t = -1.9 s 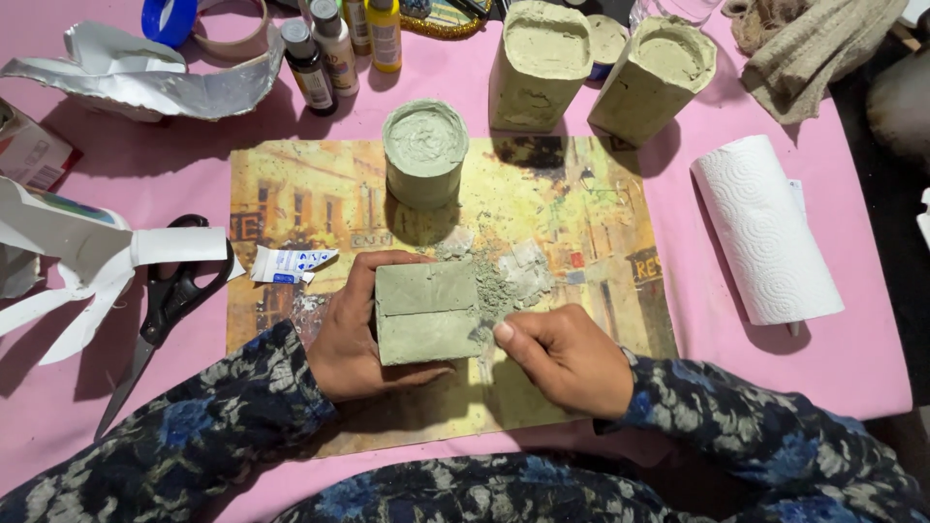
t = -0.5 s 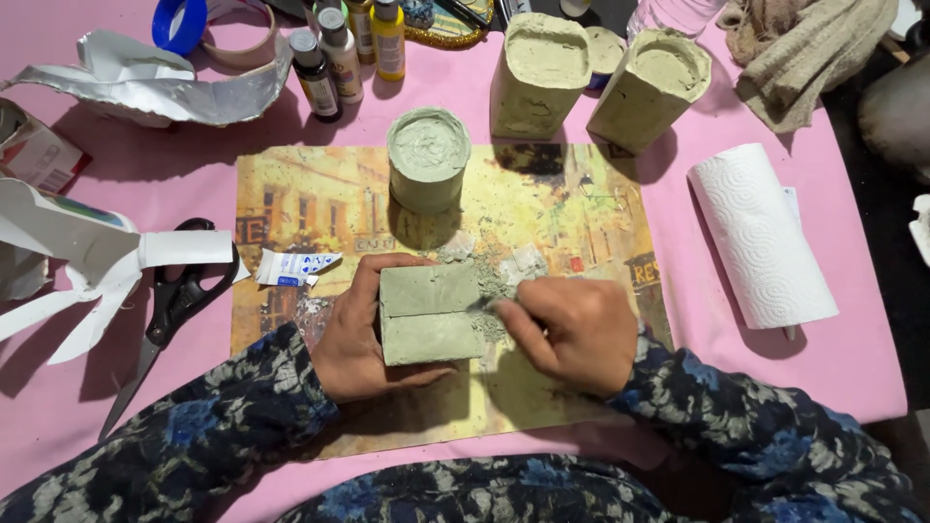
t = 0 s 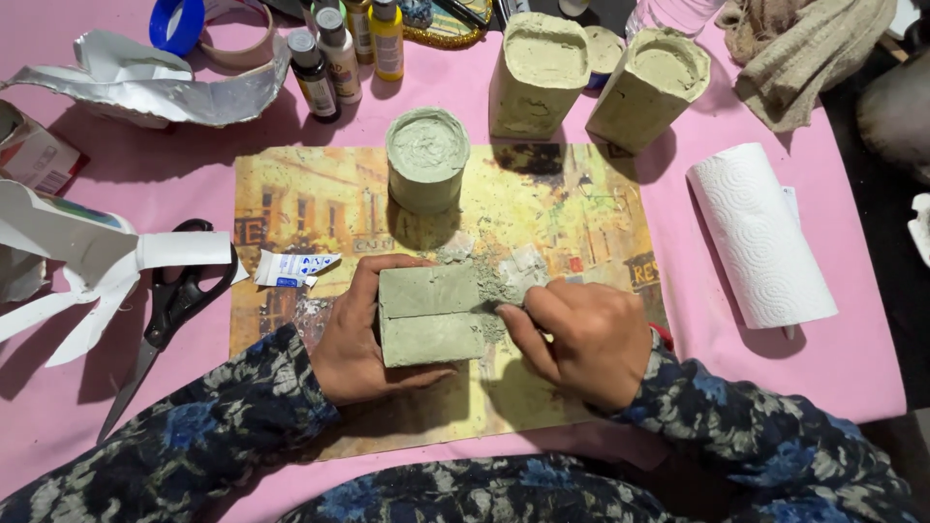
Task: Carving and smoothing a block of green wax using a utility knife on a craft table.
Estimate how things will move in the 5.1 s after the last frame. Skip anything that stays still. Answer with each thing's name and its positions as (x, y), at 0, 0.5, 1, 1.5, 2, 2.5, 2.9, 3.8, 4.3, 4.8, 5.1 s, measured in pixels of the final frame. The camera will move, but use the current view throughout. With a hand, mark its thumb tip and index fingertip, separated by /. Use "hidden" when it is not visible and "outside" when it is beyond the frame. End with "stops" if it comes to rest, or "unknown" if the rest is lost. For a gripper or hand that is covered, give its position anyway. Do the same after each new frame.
utility knife: (487, 307) (474, 281) (470, 288) (474, 296) (471, 293) (470, 302) (470, 304) (449, 283) (452, 307) (456, 295) (458, 294)
right hand: (499, 318)/(544, 333) (492, 278)/(523, 299) (490, 286)/(523, 307) (491, 291)/(530, 305) (490, 294)/(532, 305) (488, 298)/(528, 309) (485, 304)/(527, 315) (466, 281)/(500, 300) (468, 306)/(511, 317) (472, 295)/(515, 303) (476, 294)/(520, 303)

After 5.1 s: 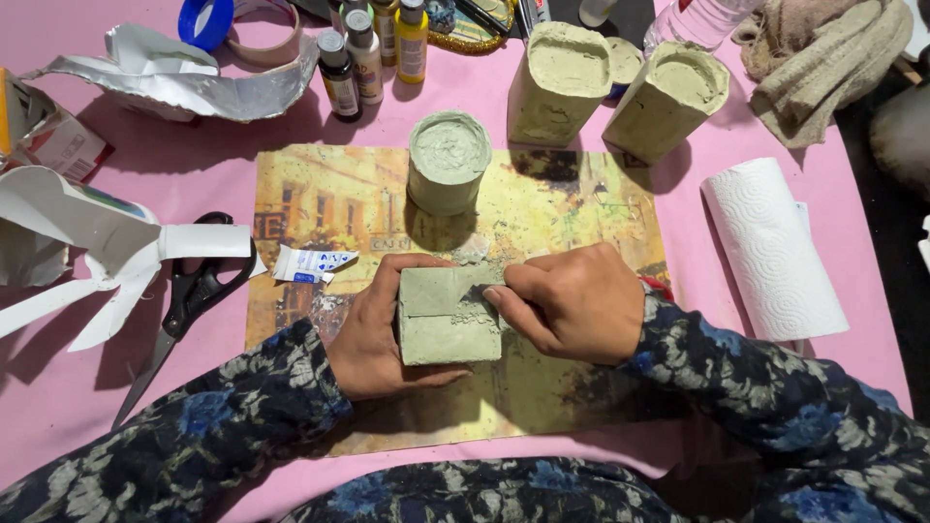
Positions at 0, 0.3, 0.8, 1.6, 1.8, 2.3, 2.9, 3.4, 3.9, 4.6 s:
utility knife: (475, 295) (478, 305) (481, 307) (486, 304) (482, 271) (477, 299) (492, 292) (487, 286) (492, 303) (490, 296)
right hand: (493, 296)/(536, 306) (496, 311)/(537, 318) (500, 310)/(539, 318) (504, 301)/(546, 314) (500, 277)/(535, 294) (491, 306)/(532, 317) (506, 299)/(549, 312) (503, 286)/(536, 306) (509, 302)/(547, 317) (508, 303)/(551, 315)

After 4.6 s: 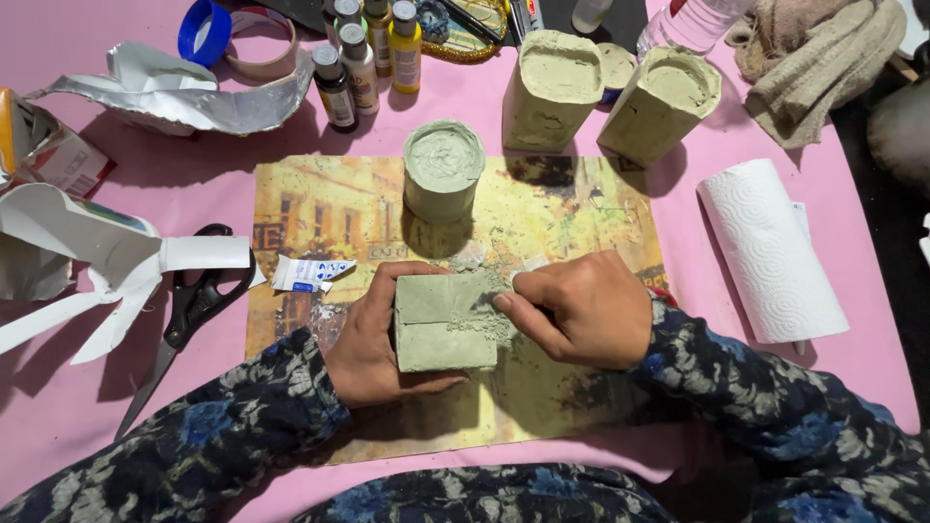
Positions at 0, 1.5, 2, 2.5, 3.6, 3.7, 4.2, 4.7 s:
square green wax block: (446, 321) (446, 321) (437, 318) (471, 323) (458, 321) (459, 320) (438, 314) (435, 311)
utility knife: (485, 301) (502, 286) (537, 289) (554, 303) (523, 275) (521, 259) (550, 282) (509, 322)
left hand: (460, 380)/(435, 273) (460, 391)/(436, 264) (404, 352)/(448, 266) (454, 368)/(465, 260) (462, 385)/(448, 269) (465, 387)/(454, 272) (432, 409)/(437, 233) (452, 395)/(395, 231)
right hand: (503, 307)/(546, 319) (512, 299)/(554, 315) (550, 291)/(571, 300) (512, 333)/(549, 316) (489, 285)/(535, 291) (487, 280)/(540, 293) (522, 297)/(557, 288) (470, 353)/(516, 321)

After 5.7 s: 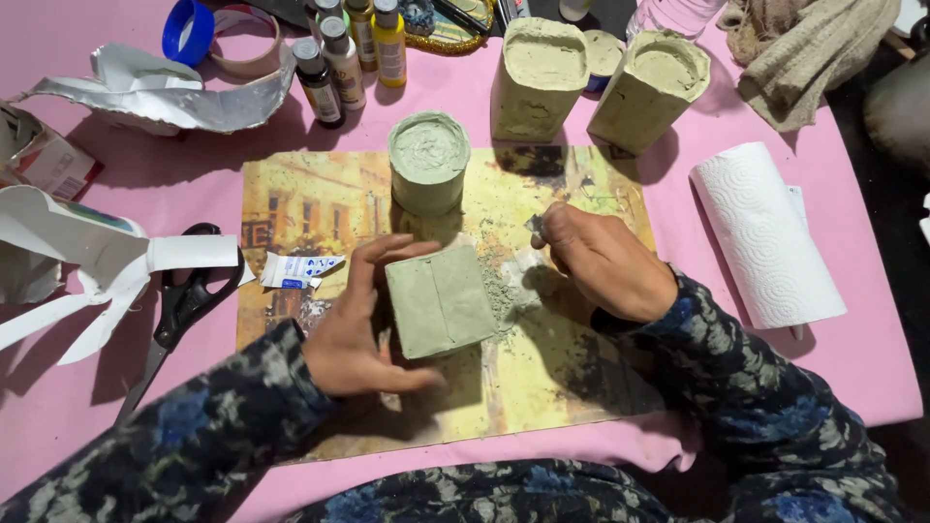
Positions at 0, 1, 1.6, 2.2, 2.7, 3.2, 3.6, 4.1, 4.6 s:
square green wax block: (439, 302) (429, 281) (437, 296) (442, 312) stops
utility knife: (536, 227) (525, 245) (499, 256) (490, 261) (489, 280) (486, 284) (482, 267) (485, 284) (487, 289)
left hand: (439, 380)/(411, 239) (452, 363)/(378, 205) (450, 394)/(432, 225) (470, 377)/(452, 281) (467, 369)/(445, 292) stops
right hand: (557, 215)/(563, 259) (531, 240)/(547, 281) (507, 257)/(531, 290) (504, 261)/(524, 276) (498, 283)/(514, 296) (497, 283)/(510, 296) (496, 265)/(510, 286) (497, 281)/(510, 299) (495, 292)/(509, 309)

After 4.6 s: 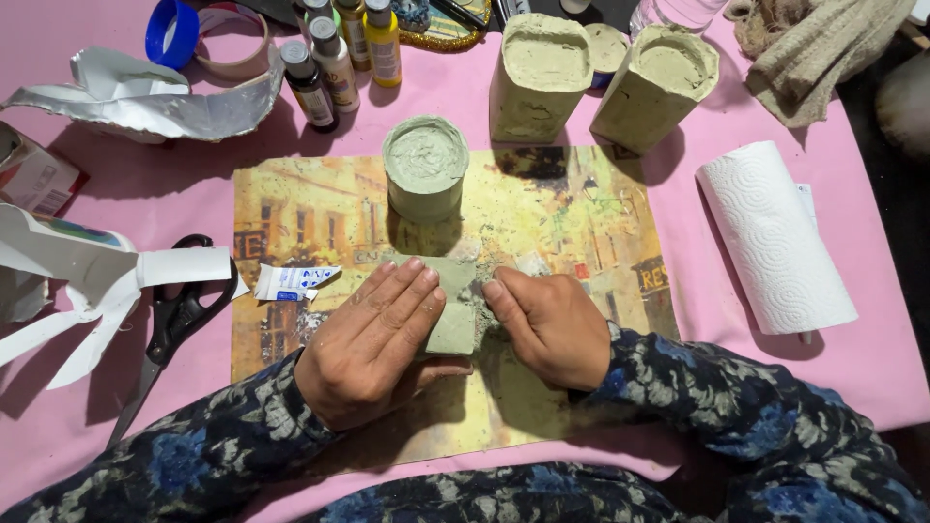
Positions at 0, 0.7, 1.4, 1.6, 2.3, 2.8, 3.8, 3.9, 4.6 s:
square green wax block: (434, 307) (432, 304) (436, 303) (435, 302) (438, 301) (438, 299) (426, 283) (426, 283) (423, 275)
utility knife: (480, 288) (478, 272) (479, 282) (505, 242) (494, 234) (498, 237) (464, 261) (467, 264) (524, 260)
left hand: (457, 365)/(436, 289) (456, 365)/(435, 289) (473, 383)/(442, 264) (480, 401)/(475, 274) (485, 352)/(396, 199) (484, 354)/(394, 219) (434, 342)/(421, 198) (433, 342)/(420, 198) (461, 333)/(481, 271)
right hand: (488, 290)/(502, 307) (489, 274)/(508, 287) (494, 270)/(517, 291) (515, 247)/(538, 273) (507, 224)/(525, 237) (508, 227)/(536, 248) (476, 255)/(513, 257) (479, 256)/(512, 258) (535, 255)/(570, 258)

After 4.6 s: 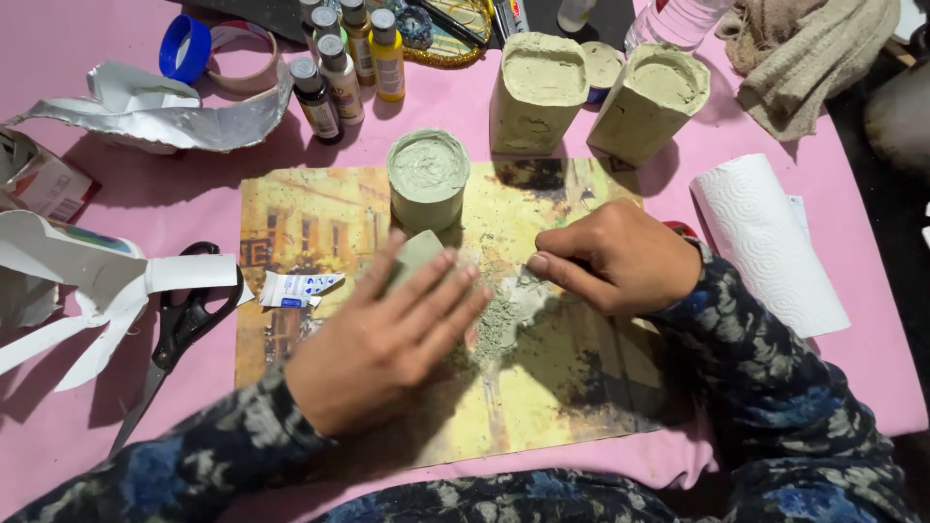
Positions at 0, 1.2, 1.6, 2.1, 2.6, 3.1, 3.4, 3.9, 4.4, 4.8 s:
square green wax block: (426, 285) (426, 285) (425, 292) (435, 299) (437, 301) stops
utility knife: (526, 270) (514, 270) (505, 281) (483, 273) (487, 280) (481, 283) (478, 289) (476, 306) (473, 313) (471, 320)
left hand: (462, 343)/(483, 281) (457, 339)/(480, 287) (402, 359)/(449, 232) (437, 361)/(429, 235) (431, 368)/(428, 241) (430, 367)/(427, 241) (437, 366)/(427, 241) (455, 366)/(443, 241) stops
right hand: (537, 266)/(571, 269) (520, 267)/(559, 268) (513, 278)/(536, 307) (497, 269)/(516, 293) (497, 283)/(509, 305) (490, 284)/(504, 306) (492, 282)/(511, 305) (490, 300)/(501, 326) (488, 304)/(500, 330) (488, 310)/(502, 334)

